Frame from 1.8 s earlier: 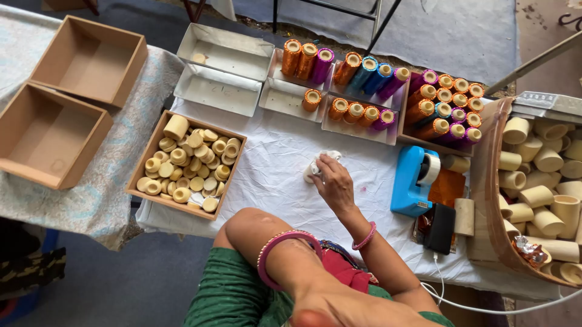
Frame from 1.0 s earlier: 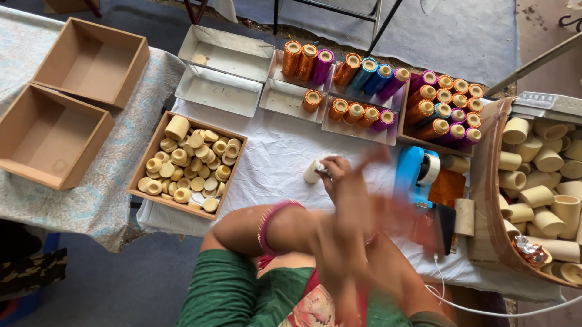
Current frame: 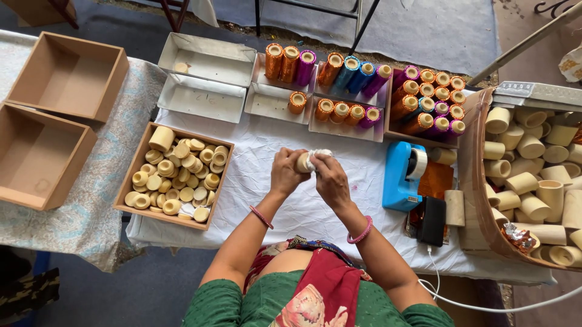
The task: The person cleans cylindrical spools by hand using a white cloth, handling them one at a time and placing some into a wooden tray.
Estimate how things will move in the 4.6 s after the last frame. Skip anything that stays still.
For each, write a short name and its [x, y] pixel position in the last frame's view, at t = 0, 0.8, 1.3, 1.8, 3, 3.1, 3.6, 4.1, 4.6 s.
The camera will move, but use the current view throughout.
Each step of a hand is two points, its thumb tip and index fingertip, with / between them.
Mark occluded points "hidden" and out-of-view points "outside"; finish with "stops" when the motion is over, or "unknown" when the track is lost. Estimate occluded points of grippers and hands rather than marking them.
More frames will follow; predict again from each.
cream cylindrical spool: [303, 163] [304, 167] [288, 156] [287, 155] [303, 166] [301, 163] [305, 160] [303, 173] [306, 178]
small white cloth: [316, 158] [312, 162] [305, 167] [303, 165] [320, 150] [309, 161] [299, 183] [312, 168] [324, 157]
left hand: [311, 176]/[307, 155] [306, 176]/[305, 154] [283, 146]/[285, 148] [286, 148]/[278, 148] [297, 153]/[301, 144] [292, 151]/[299, 144] [296, 152]/[301, 148] [295, 157]/[301, 157] [303, 163]/[309, 165]
right hand: [316, 171]/[311, 160] [315, 172]/[310, 160] [303, 183]/[300, 179] [305, 177]/[301, 175] [313, 162]/[316, 146] [309, 172]/[308, 157] [299, 185]/[298, 176] [312, 173]/[313, 167] [319, 166]/[318, 158]

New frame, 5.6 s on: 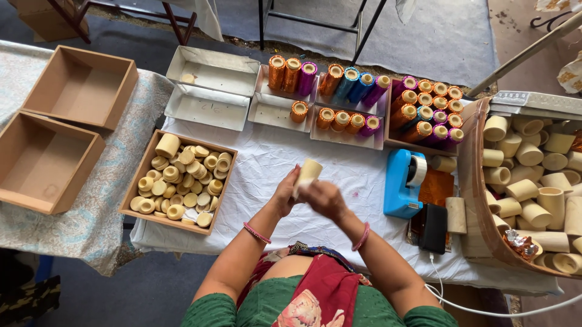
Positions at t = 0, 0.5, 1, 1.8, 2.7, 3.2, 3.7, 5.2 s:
cream cylindrical spool: [308, 175] [308, 184] [308, 180] [308, 182] [305, 185] [303, 186] [305, 180] [297, 173]
small white cloth: [303, 188] [326, 162] [312, 177] [310, 187] [315, 176] [319, 170] [300, 195] [301, 170]
left hand: [296, 165]/[306, 166] [302, 169]/[310, 174] [301, 169]/[309, 173] [302, 172]/[309, 172] [301, 172]/[310, 173] [298, 170]/[309, 175] [294, 169]/[308, 173] [307, 186]/[300, 167]
right hand: [305, 190]/[302, 184] [321, 171]/[320, 165] [308, 185]/[307, 178] [309, 193]/[306, 189] [311, 183]/[311, 177] [313, 181]/[308, 174] [300, 200]/[296, 194] [306, 174]/[303, 167]

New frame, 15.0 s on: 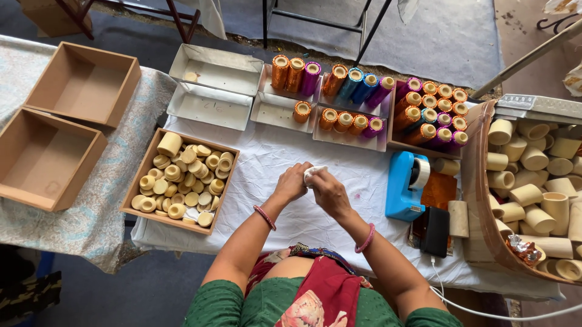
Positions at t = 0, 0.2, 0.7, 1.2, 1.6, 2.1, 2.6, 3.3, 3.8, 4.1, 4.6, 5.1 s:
cream cylindrical spool: [309, 176] [311, 175] [311, 175] [309, 177] [296, 160] [305, 177] [300, 176] [302, 174] [305, 172] [305, 172] [304, 171] [286, 168]
small white cloth: [314, 173] [317, 171] [316, 171] [315, 174] [310, 170] [323, 151] [309, 160] [313, 164] [312, 164] [309, 167] [312, 170] [302, 172]
left hand: [304, 185]/[310, 169] [303, 186]/[310, 168] [305, 185]/[310, 168] [304, 187]/[311, 168] [302, 162]/[298, 157] [297, 157]/[309, 159] [294, 155]/[309, 156] [296, 157]/[309, 158] [311, 181]/[305, 159] [309, 181]/[305, 161] [308, 179]/[305, 160] [288, 162]/[285, 161]
right hand: [314, 181]/[311, 179] [318, 179]/[316, 176] [317, 180]/[314, 176] [314, 182]/[312, 179] [312, 184]/[308, 177] [313, 175]/[309, 164] [306, 183]/[308, 175] [303, 191]/[300, 184] [313, 175]/[309, 166] [311, 177]/[309, 169] [312, 181]/[310, 175] [306, 193]/[298, 190]

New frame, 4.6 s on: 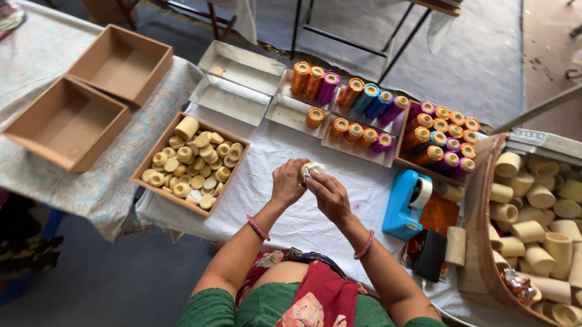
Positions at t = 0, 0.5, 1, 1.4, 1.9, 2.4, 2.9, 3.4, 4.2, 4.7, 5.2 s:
cream cylindrical spool: [306, 173] [289, 168] [275, 176] [282, 179] [310, 179] [321, 173] [296, 165] [305, 170] [309, 176] stops
small white cloth: [314, 171] [304, 171] [292, 195] [294, 196] [326, 190] [331, 192] [331, 176] [316, 163] [313, 169] [312, 170] [318, 170]
left hand: [310, 181]/[308, 162] [292, 161]/[289, 161] [268, 170]/[275, 167] [278, 172]/[285, 171] [313, 172]/[306, 168] [323, 177]/[307, 161] [301, 165]/[283, 153] [312, 181]/[304, 158] [309, 189]/[310, 167] stops
right hand: [312, 182]/[311, 175] [305, 192]/[297, 188] [293, 190]/[294, 181] [293, 198]/[291, 190] [333, 193]/[331, 183] [341, 178]/[335, 173] [324, 184]/[326, 173] [315, 180]/[316, 165] [314, 181]/[309, 173] [314, 180]/[310, 173] [317, 176]/[315, 170]

